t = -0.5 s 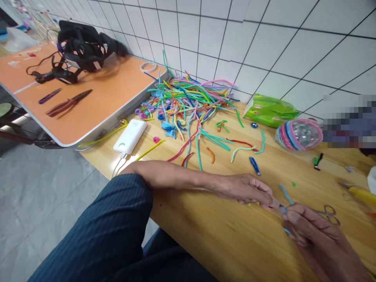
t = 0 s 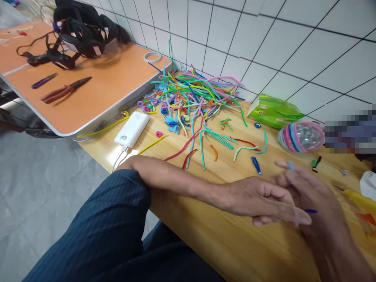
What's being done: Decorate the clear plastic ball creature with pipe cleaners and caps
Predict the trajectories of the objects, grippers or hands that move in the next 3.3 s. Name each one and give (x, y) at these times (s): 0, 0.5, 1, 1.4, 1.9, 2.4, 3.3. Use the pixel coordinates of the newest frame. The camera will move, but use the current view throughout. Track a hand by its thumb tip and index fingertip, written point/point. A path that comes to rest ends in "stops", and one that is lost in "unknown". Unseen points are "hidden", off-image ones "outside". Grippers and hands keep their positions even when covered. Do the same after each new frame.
dark indigo pipe cleaner: (309, 211) (298, 172) (246, 146) (229, 130) (210, 114) (213, 125) (220, 139)
light blue pipe cleaner: (290, 166) (237, 153) stops
bent blue pipe cleaner: hidden hidden hidden (181, 122) (200, 119) (210, 122) (222, 107)
left hand: (333, 235)/(287, 225) (297, 170)/(278, 184) (176, 124)/(178, 121) (184, 122)/(182, 122) (204, 118)/(199, 118) (210, 127)/(207, 123) (222, 107)/(213, 106)
right hand: (278, 167)/(270, 161) (291, 172)/(283, 171) (249, 133)/(248, 136) (200, 123)/(196, 119) (206, 119)/(207, 120) (216, 126)/(213, 127) (233, 130)/(238, 124)

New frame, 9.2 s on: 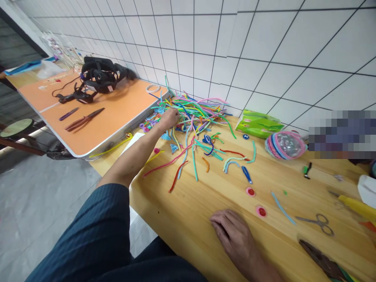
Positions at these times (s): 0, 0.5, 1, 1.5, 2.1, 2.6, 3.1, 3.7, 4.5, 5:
long blue pipe cleaner: hidden hidden hidden (187, 112) (188, 94) (196, 103) (206, 122) (187, 111) stops
left hand: (178, 117)/(179, 117) (183, 112)/(184, 113) (176, 122)/(177, 121) (179, 117)/(182, 118) (180, 106)/(177, 110) (191, 95)/(188, 102) (204, 120)/(202, 122) (210, 130)/(210, 132) (175, 121)/(177, 121) (167, 124)/(169, 124)

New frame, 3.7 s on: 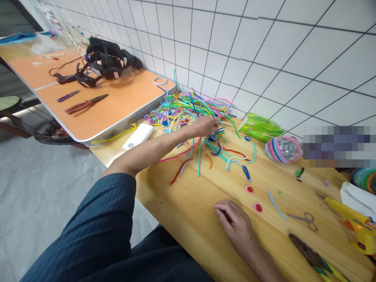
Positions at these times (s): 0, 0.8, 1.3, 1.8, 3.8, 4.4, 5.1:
short blue pipe cleaner: hidden hidden hidden hidden (235, 138) (268, 176) (291, 179)
left hand: (215, 128)/(215, 130) (181, 116)/(182, 116) (172, 119)/(173, 119) (175, 119)/(175, 121) (182, 121)/(184, 118) (262, 174)/(254, 176) (304, 180)/(280, 179)
right hand: (218, 208)/(214, 211) (217, 208)/(213, 211) (217, 208)/(213, 211) (196, 175)/(192, 178) (236, 141)/(235, 144) (283, 177)/(274, 175) (295, 186)/(297, 181)

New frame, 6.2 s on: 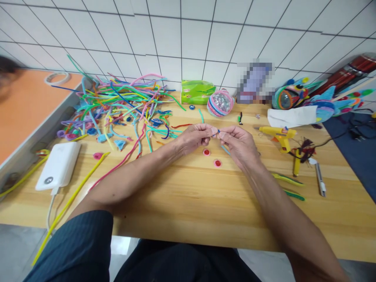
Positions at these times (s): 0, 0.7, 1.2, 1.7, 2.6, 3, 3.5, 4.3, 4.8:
left hand: (225, 130)/(215, 134) (220, 129)/(214, 132) (220, 130)/(215, 135) (222, 129)/(214, 136) (221, 129)/(216, 131) (222, 132)/(218, 132) (220, 134)/(215, 134) (222, 130)/(214, 135) (224, 138)/(214, 135)

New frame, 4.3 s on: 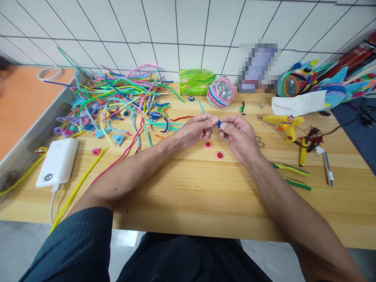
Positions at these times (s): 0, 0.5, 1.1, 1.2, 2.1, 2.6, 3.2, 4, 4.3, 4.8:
left hand: (224, 119)/(215, 125) (225, 128)/(214, 126) (222, 127)/(220, 124) (221, 126)/(220, 125) (217, 127)/(218, 127) (224, 125)/(214, 131) (220, 117)/(211, 126) (224, 125)/(220, 121) stops
right hand: (217, 124)/(223, 122) (216, 125)/(223, 123) (220, 124)/(225, 121) (220, 123)/(225, 121) (220, 128)/(223, 123) (218, 130)/(218, 127) (222, 121)/(223, 127) stops

